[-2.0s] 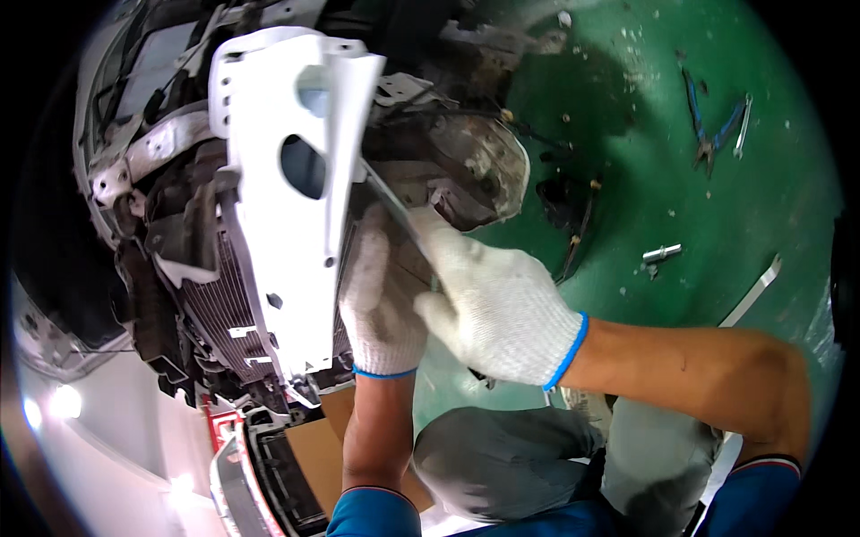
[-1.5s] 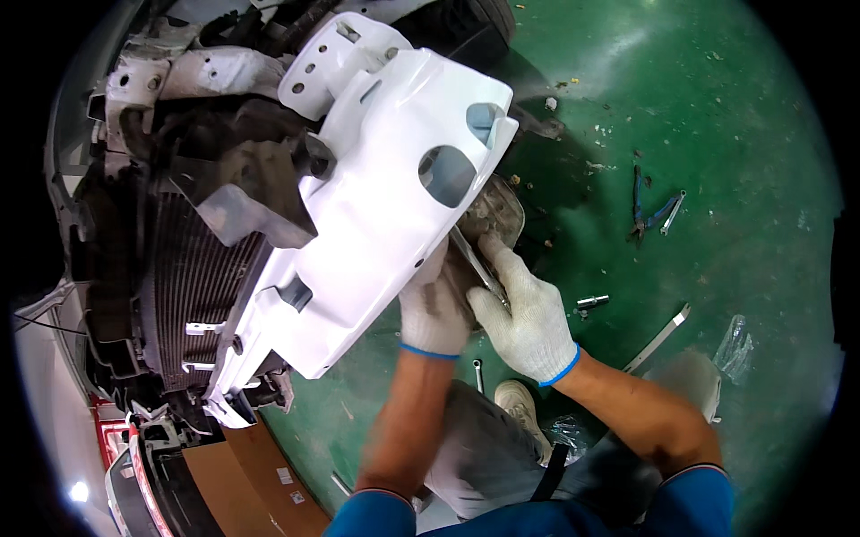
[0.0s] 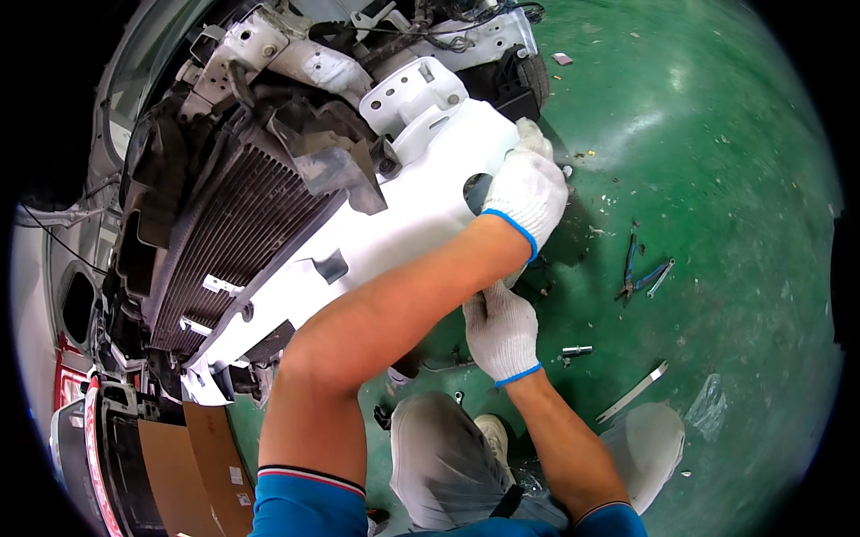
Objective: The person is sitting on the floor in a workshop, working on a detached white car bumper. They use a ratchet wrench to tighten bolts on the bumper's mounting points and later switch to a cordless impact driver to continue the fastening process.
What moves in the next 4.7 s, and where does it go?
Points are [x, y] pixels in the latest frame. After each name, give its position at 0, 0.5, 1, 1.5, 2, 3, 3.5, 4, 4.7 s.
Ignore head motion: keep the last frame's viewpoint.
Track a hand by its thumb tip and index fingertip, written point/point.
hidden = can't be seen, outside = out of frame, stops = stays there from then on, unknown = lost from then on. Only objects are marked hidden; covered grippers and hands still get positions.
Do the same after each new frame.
long chrome socket wrench: [482, 298] [481, 291] [473, 287] [464, 283] [467, 259] [474, 290] [474, 295] [473, 292] [466, 290]
left hand: [534, 197]/[529, 177] [541, 197]/[535, 178] [533, 184]/[525, 177] [533, 177]/[526, 173] [528, 179]/[515, 175] [461, 273]/[480, 265] [463, 268]/[482, 271] [446, 262]/[476, 266] [448, 264]/[476, 271]
right hand: [470, 291]/[473, 282] [467, 286]/[468, 275] [461, 268]/[452, 277] [465, 276]/[460, 272] [473, 266]/[464, 275] [461, 320]/[486, 296] [462, 317]/[483, 304] [461, 312]/[484, 310] [455, 308]/[472, 307]

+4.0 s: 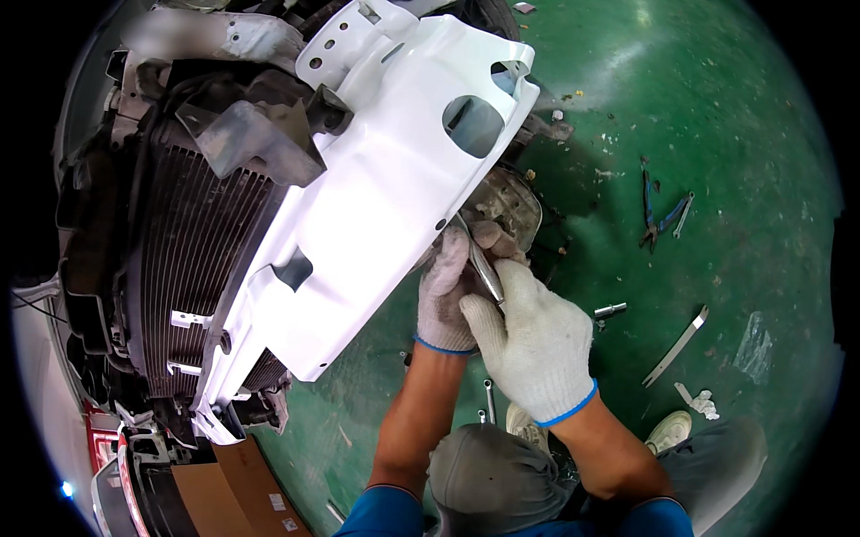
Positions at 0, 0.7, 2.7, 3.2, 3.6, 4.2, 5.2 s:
long chrome socket wrench: [482, 266] [473, 265] [515, 277] [674, 337] [653, 350] [636, 343] [640, 331]
small metal bolt: [601, 325] [601, 325] hidden hidden [608, 331] [613, 280] [606, 224]
left hand: [440, 234]/[479, 232] [443, 236]/[481, 239] [521, 287]/[542, 282] [594, 343]/[600, 338] [595, 337]/[597, 330] [590, 279]/[594, 272] [598, 256]/[598, 253]
right hand: [471, 295]/[501, 286] [463, 291]/[485, 285] [540, 358]/[547, 366] [691, 391]/[692, 401] [675, 416]/[672, 417] [674, 402]/[672, 398] [673, 394]/[671, 387]

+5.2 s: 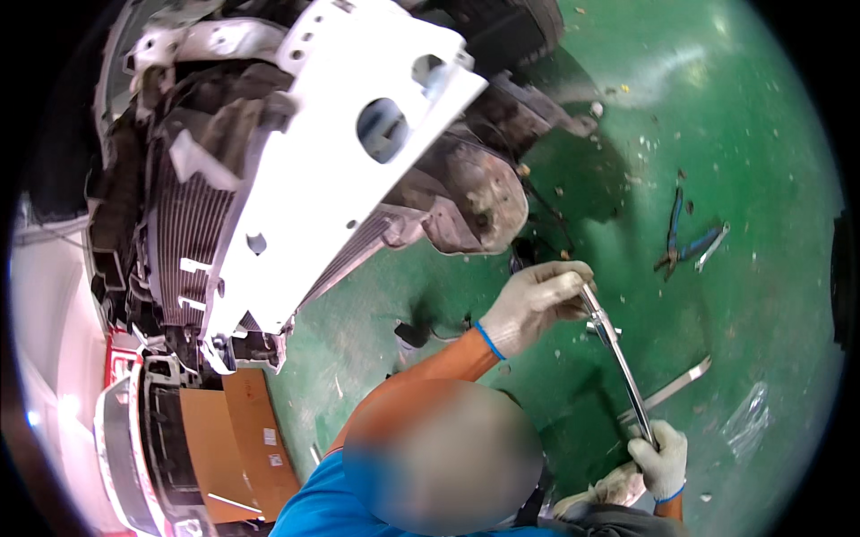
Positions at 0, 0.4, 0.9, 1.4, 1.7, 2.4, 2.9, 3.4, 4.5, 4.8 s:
long chrome socket wrench: [623, 365] [648, 323] [685, 287] [692, 324] [691, 324] [694, 321] [669, 344] [658, 342] [572, 279] [549, 242]
small metal bolt: [598, 241] [601, 215] [646, 154] [660, 189] [666, 208] [671, 200] [648, 232] [623, 215] [505, 165] [490, 138]
left hand: [576, 276]/[587, 272] [568, 265]/[585, 251] [464, 101]/[461, 67] [449, 89]/[451, 68] [443, 92]/[445, 71] [489, 251]/[504, 229] [473, 174]/[466, 173] [513, 276]/[517, 252] [437, 240]/[443, 163] [470, 97]/[472, 51]
right hand: [635, 445]/[639, 435] [653, 431]/[649, 420] [672, 409]/[667, 400] [673, 441]/[673, 431] [671, 442]/[673, 431] [677, 423]/[676, 413] [658, 437]/[658, 424] [654, 443]/[657, 427] [609, 368]/[611, 363] [576, 314]/[583, 315]

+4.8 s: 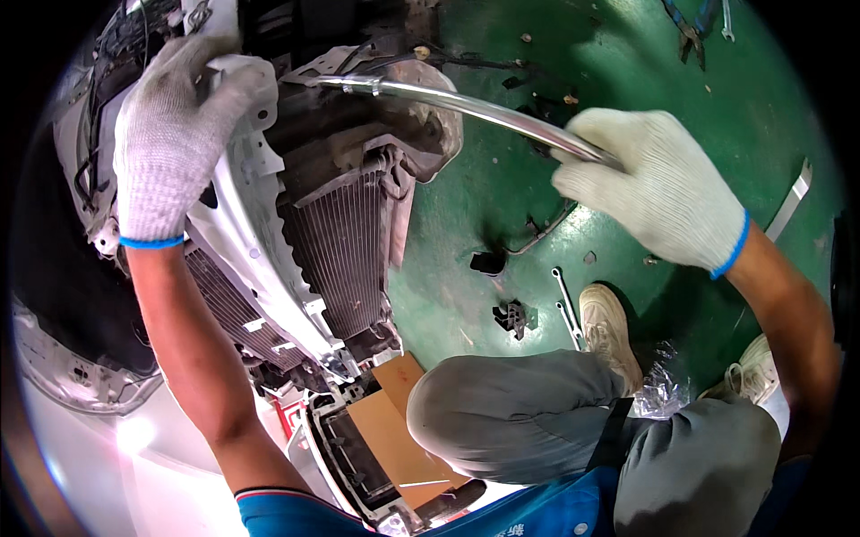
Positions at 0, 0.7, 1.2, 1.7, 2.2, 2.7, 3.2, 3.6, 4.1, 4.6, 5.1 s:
long chrome socket wrench: [477, 107] [365, 135] [346, 140] [295, 152] [296, 190] [298, 182] [296, 176] [295, 175] [281, 157] [294, 184] [299, 172]
small metal bolt: [296, 81] [260, 116] [260, 115] hidden hidden hidden hidden hidden hidden hidden hidden
left hand: [249, 74]/[229, 39] [228, 72]/[221, 62] [231, 78]/[223, 69] [232, 62]/[224, 54] [226, 79]/[220, 63] [230, 79]/[222, 63] [231, 79]/[226, 66] [233, 77]/[222, 62] [233, 74]/[226, 66] [227, 81]/[217, 66] [234, 77]/[224, 68]
right hand: [573, 178]/[598, 171] [426, 168]/[465, 169] [394, 177]/[431, 177] [362, 236]/[349, 173] [312, 240]/[302, 228] [335, 255]/[339, 235] [337, 248]/[340, 219] [313, 198]/[306, 214] [315, 238]/[320, 209] [311, 231]/[311, 226] [335, 221]/[343, 206]

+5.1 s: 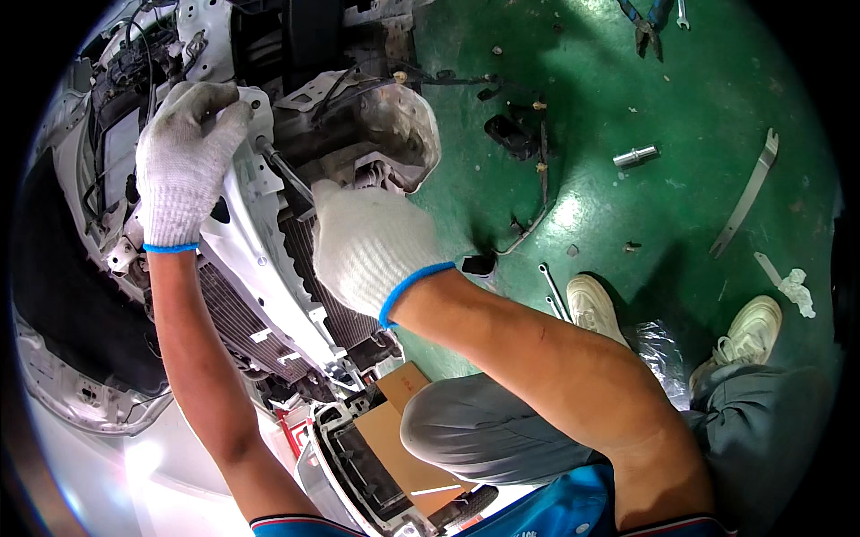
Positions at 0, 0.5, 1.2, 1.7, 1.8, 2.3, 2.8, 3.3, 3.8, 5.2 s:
long chrome socket wrench: [298, 185] [293, 180] [283, 168] [292, 184] [292, 184] [302, 187] [295, 186] [290, 192] [285, 171] [381, 85]
left hand: [240, 105]/[229, 97] [240, 104]/[228, 93] [238, 109]/[229, 96] [240, 107]/[230, 93] [240, 105]/[230, 94] [243, 101]/[231, 90] [239, 106]/[227, 92] [237, 112]/[225, 102] [237, 113]/[225, 101] [245, 167]/[210, 111]
right hand: [332, 227]/[338, 214] [327, 231]/[329, 214] [302, 223]/[308, 207] [302, 221]/[304, 223] [312, 212]/[315, 210] [316, 223]/[327, 228] [310, 208]/[299, 211] [313, 242]/[316, 221] [310, 232]/[319, 206] [389, 145]/[399, 157]

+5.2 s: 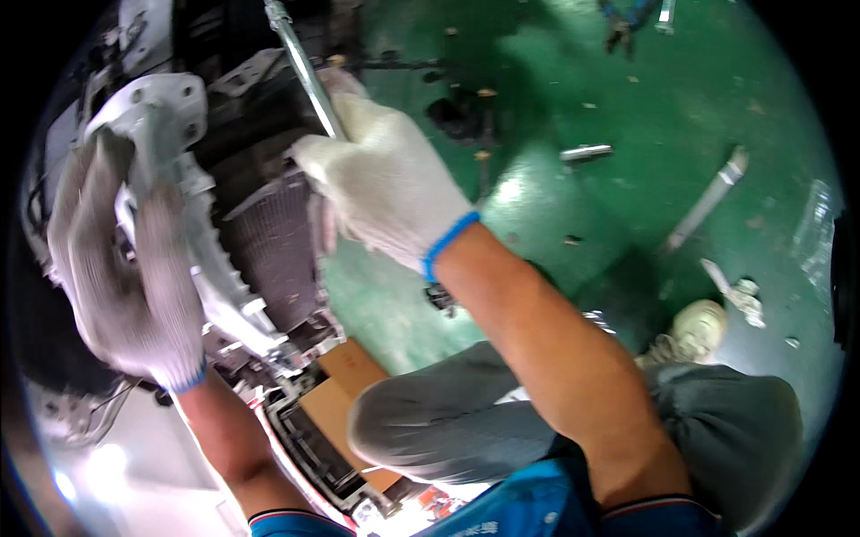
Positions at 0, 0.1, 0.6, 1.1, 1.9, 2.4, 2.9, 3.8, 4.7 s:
long chrome socket wrench: [308, 78] [340, 64] outside outside [519, 174] [479, 305] [485, 317] [461, 310] [354, 372]
long screwdriver with yellow and black handle: hidden hidden hidden hidden [537, 431] [537, 431] [537, 431] [567, 396] [282, 389]
small metal bolt: [572, 240] [572, 240] [572, 240] [572, 240] hidden hidden [452, 375] [461, 341] [291, 359]
left hand: [159, 191]/[120, 137] [284, 251]/[269, 199] [482, 257]/[480, 247] [578, 164]/[578, 142] [489, 263]/[491, 254] [451, 377]/[454, 358] [449, 384]/[453, 369] [590, 425]/[594, 425] [367, 447]/[362, 425]
right hand: [313, 147]/[324, 157] [337, 121]/[345, 132] [556, 9]/[560, 8] outside [582, 192]/[575, 154] [471, 303]/[477, 278] [473, 310]/[479, 292] [451, 323]/[464, 299] [447, 509]/[418, 415]

